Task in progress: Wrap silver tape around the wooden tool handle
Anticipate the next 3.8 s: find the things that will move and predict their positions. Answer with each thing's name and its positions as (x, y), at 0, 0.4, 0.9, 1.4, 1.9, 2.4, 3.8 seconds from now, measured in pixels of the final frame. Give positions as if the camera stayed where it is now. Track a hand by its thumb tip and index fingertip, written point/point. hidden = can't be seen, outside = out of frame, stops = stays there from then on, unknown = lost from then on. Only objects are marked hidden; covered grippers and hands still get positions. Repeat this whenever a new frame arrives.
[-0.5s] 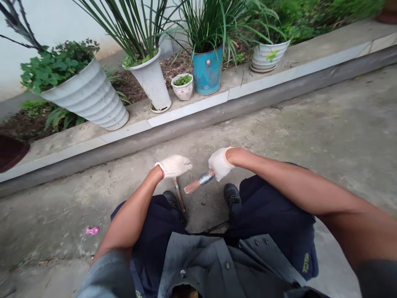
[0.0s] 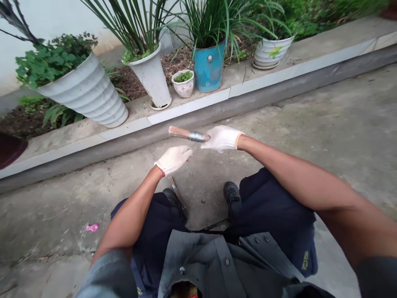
wooden tool handle with silver wrapping: (207, 138) (213, 152) (207, 142) (202, 134) (204, 137) (205, 140) (206, 141)
right hand: (201, 148)/(210, 147) (212, 168)/(213, 165) unknown

